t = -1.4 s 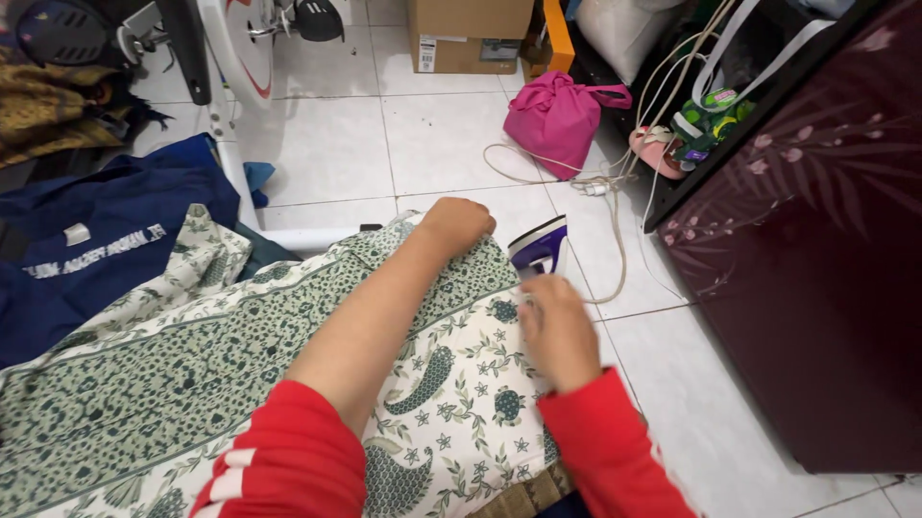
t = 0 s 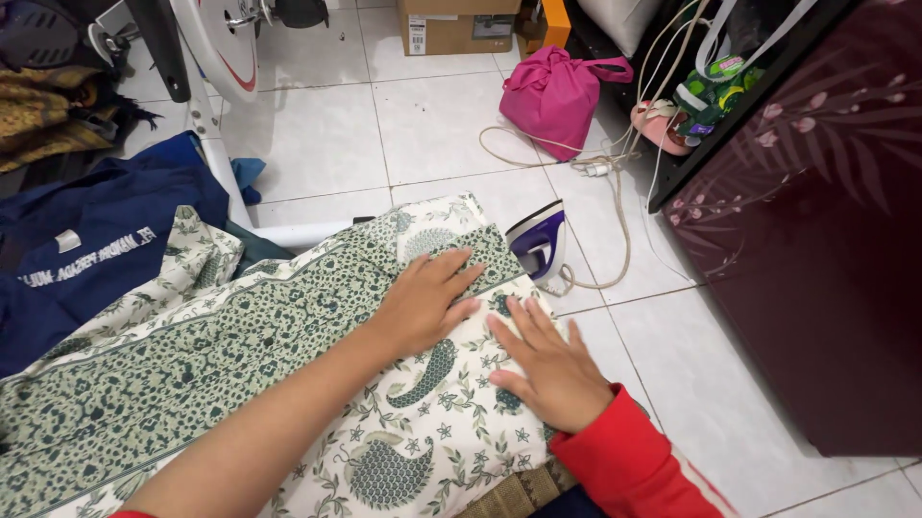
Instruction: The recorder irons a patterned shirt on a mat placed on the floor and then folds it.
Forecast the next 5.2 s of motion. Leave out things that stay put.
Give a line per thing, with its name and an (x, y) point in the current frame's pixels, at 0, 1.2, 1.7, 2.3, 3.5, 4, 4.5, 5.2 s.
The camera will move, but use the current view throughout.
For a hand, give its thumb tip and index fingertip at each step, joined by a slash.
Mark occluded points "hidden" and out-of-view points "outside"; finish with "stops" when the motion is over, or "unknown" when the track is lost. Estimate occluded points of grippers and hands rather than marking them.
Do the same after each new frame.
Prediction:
white and green patterned shirt: (259, 386) (243, 452) (223, 467) (225, 456) (225, 456) (225, 456) (225, 456) (188, 470)
purple and white iron: (537, 240) (425, 413) (420, 413) (484, 442) (475, 389) (477, 302) (398, 411) (272, 407)
left hand: (470, 299)/(475, 262) outside outside outside (390, 477)/(382, 453) (405, 449)/(364, 386) outside outside
right hand: (491, 370)/(489, 315) (397, 415)/(415, 363) (387, 407)/(417, 365) (445, 443)/(467, 397) (434, 389)/(458, 348) (446, 271)/(485, 252) (366, 419)/(395, 372) (246, 391)/(281, 349)

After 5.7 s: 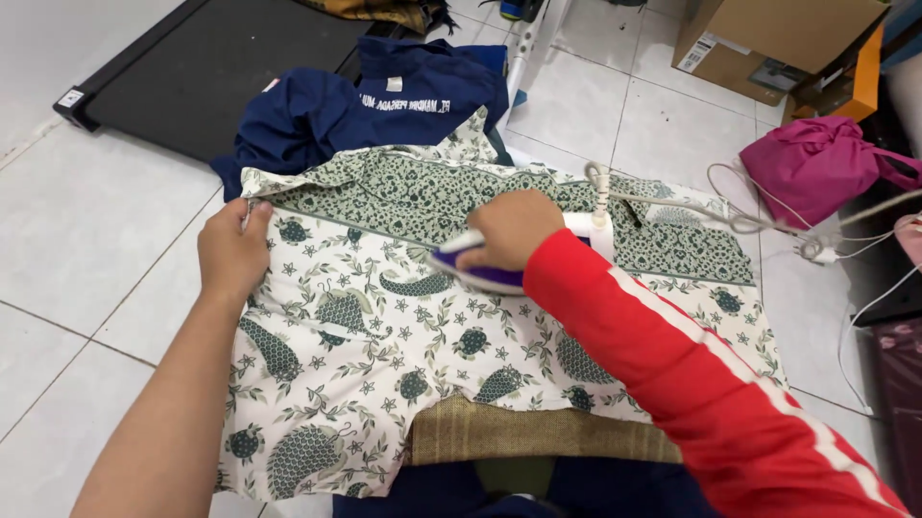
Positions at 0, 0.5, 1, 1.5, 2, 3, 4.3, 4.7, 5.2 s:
white and green patterned shirt: (468, 295) (469, 280) (490, 287) (493, 290) (490, 289) (475, 297) (505, 279) stops
purple and white iron: (511, 263) (513, 339) (533, 433) (510, 421) (619, 460) (431, 270) outside (892, 316) (838, 318)
left hand: (266, 204)/(263, 216) (265, 206)/(261, 215) (442, 418)/(435, 398) (415, 417)/(411, 419) (440, 431)/(438, 410) (411, 419)/(422, 418) (484, 285)/(465, 236) (481, 293)/(460, 239) (490, 302)/(470, 251)
right hand: (460, 266)/(484, 240) (496, 325)/(514, 299) (513, 379)/(538, 344) (482, 390)/(502, 356) (572, 385)/(591, 351) (457, 243)/(479, 217) (891, 237)/(899, 229) (808, 332)/(819, 324) (780, 339)/(789, 336)

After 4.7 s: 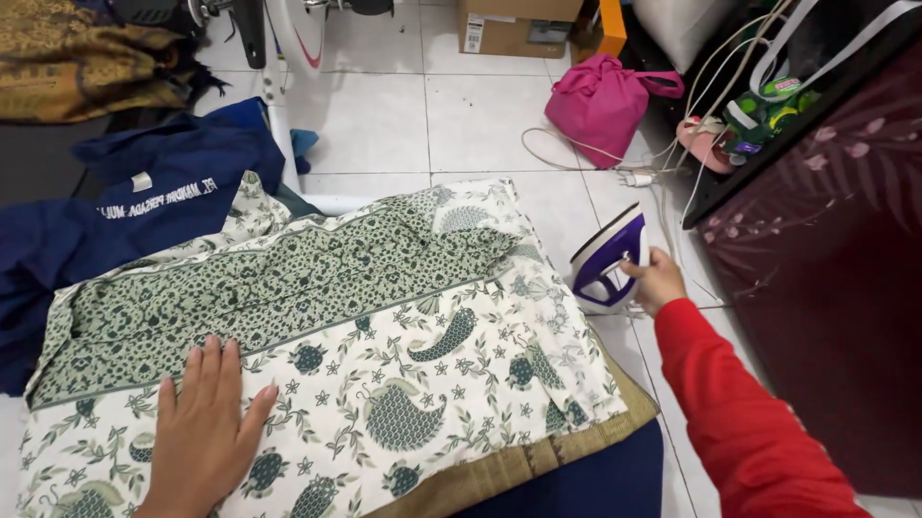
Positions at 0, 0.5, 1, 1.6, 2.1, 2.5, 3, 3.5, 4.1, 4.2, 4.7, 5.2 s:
white and green patterned shirt: (288, 367) (288, 367) (276, 375) (286, 376) (282, 374) (285, 375) (292, 372) (336, 331) (339, 364) stops
purple and white iron: (611, 262) (600, 266) (567, 318) (567, 318) (567, 318) (567, 318) (567, 318) (567, 318) (567, 318) (567, 318) (622, 250) (388, 358)
left hand: (269, 391)/(225, 342) (281, 396)/(241, 351) (497, 465)/(482, 420) (493, 415)/(481, 412) (509, 432)/(493, 427) (505, 445)/(488, 437) (458, 473)/(460, 435) (515, 402)/(524, 384) (190, 501)/(149, 482) outside outside outside
right hand: (623, 265)/(629, 254) (614, 275)/(621, 269) (482, 250)/(526, 226) (530, 237)/(539, 234) (523, 227)/(533, 217) (520, 238)/(525, 233) (518, 256)/(549, 239) (582, 181)/(596, 172) (674, 273)/(681, 275) (648, 300)/(672, 286) (624, 236)/(645, 237) (343, 359)/(379, 332)

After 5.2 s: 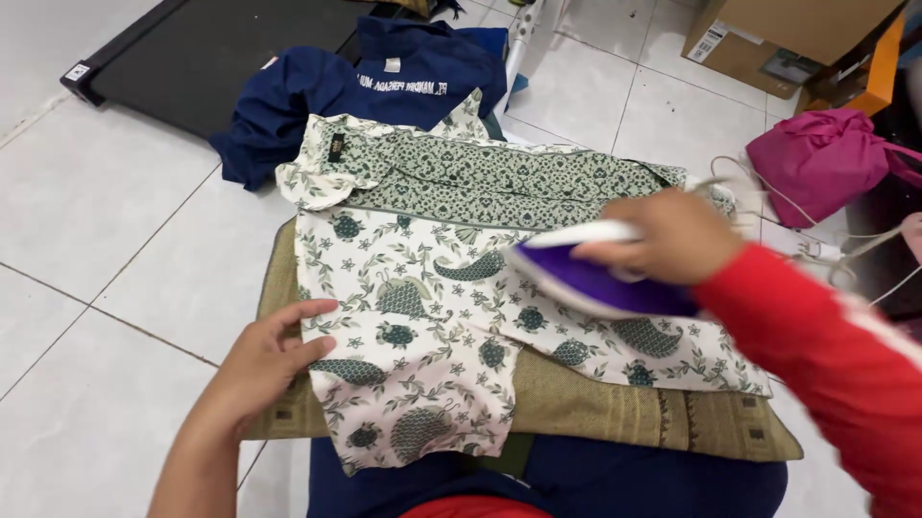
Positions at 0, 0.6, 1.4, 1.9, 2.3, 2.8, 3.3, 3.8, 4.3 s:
white and green patterned shirt: (504, 256) (504, 256) (504, 256) (504, 256) (504, 256) (504, 256) (504, 256) (504, 256) (488, 285)
purple and white iron: (612, 273) (461, 279) (400, 232) (368, 260) (342, 219) (335, 232) (328, 233) (348, 264) (341, 248)
left hand: (332, 343)/(333, 302) (315, 315)/(324, 305) (319, 308)/(298, 298) (311, 308)/(289, 302) (308, 312)/(286, 308) (307, 319)/(284, 312) (307, 324)/(284, 316) (261, 235)/(275, 242) (309, 182)/(292, 194)
right hand: (581, 255)/(606, 251) (479, 294)/(497, 274) (399, 220)/(425, 208) (390, 271)/(415, 250) (328, 203)/(365, 187) (330, 242)/(349, 218) (306, 219)/(335, 198) (346, 263)/(367, 240) (352, 251)/(372, 224)

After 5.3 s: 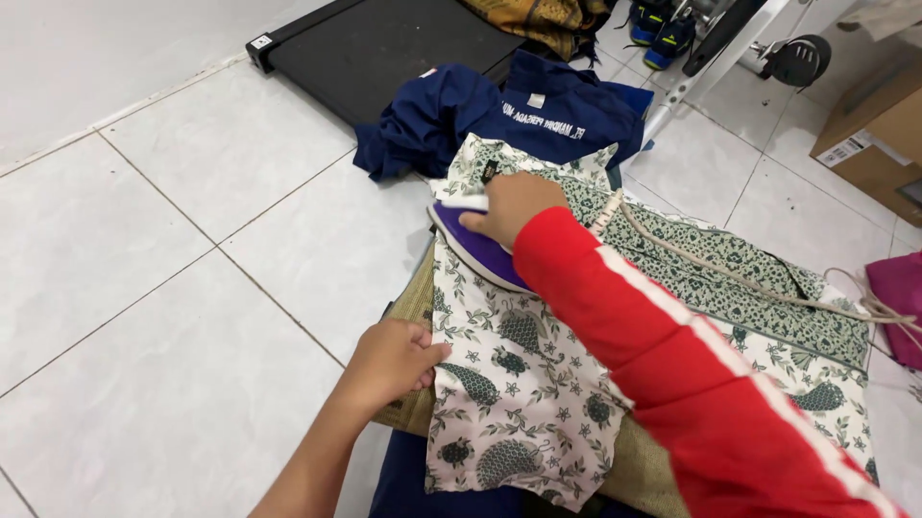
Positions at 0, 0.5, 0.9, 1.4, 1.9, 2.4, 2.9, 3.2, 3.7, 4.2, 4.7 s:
white and green patterned shirt: (569, 338) (585, 353) (624, 314) (624, 314) (583, 324) (619, 325) (636, 331) (651, 344) (663, 348) (689, 354) (697, 356)
purple and white iron: (490, 242) (536, 303) (646, 356) outside outside outside stops
left hand: (449, 353)/(432, 371) (443, 353)/(432, 370) (465, 296)/(442, 305) (548, 325)/(556, 269) (420, 174)/(410, 187) (474, 131)/(448, 96) (544, 75)/(551, 37) (571, 116)/(595, 88) (601, 167)/(619, 172) (655, 229)/(658, 198) (626, 202)/(632, 182)
right hand: (465, 220)/(502, 209) (500, 301)/(526, 275) (580, 330)/(609, 312) outside outside outside (666, 162)/(650, 165) (685, 160)/(684, 154) (741, 244)/(722, 218) (851, 253)/(859, 227) (849, 247)/(846, 230)

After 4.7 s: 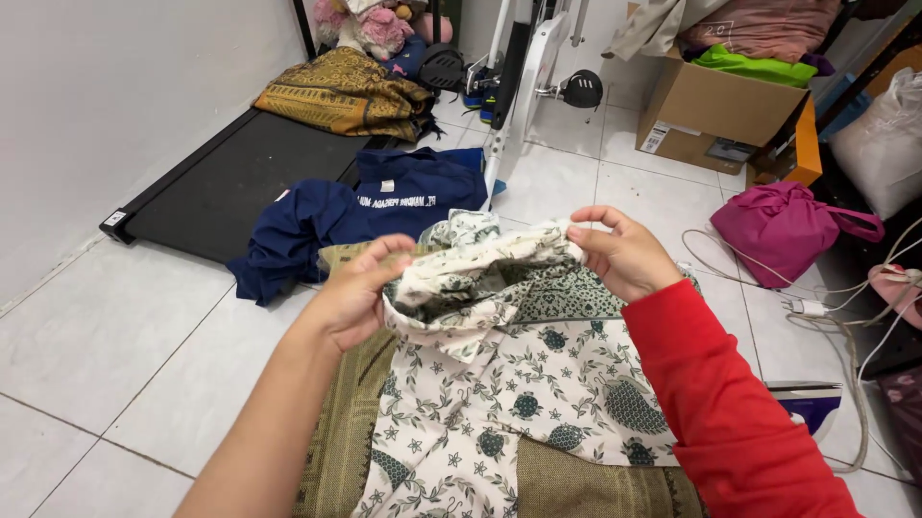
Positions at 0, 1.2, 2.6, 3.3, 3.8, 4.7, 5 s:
white and green patterned shirt: (536, 353) (536, 356) (491, 365) (511, 381) (507, 370) (490, 357) (456, 361)
purple and white iron: (805, 406) (805, 406) (805, 406) (805, 406) (805, 406) (415, 306) (264, 267)
left hand: (403, 258)/(413, 239) (403, 242)/(409, 246) (349, 408)/(345, 380) (354, 375)/(359, 352) (338, 285)/(335, 302) (321, 388)/(312, 419) (312, 400)/(283, 401)
right hand: (577, 228)/(574, 216) (552, 215)/(546, 224) (342, 292)/(347, 283) (356, 283)/(356, 265) (834, 385)/(840, 382) unknown

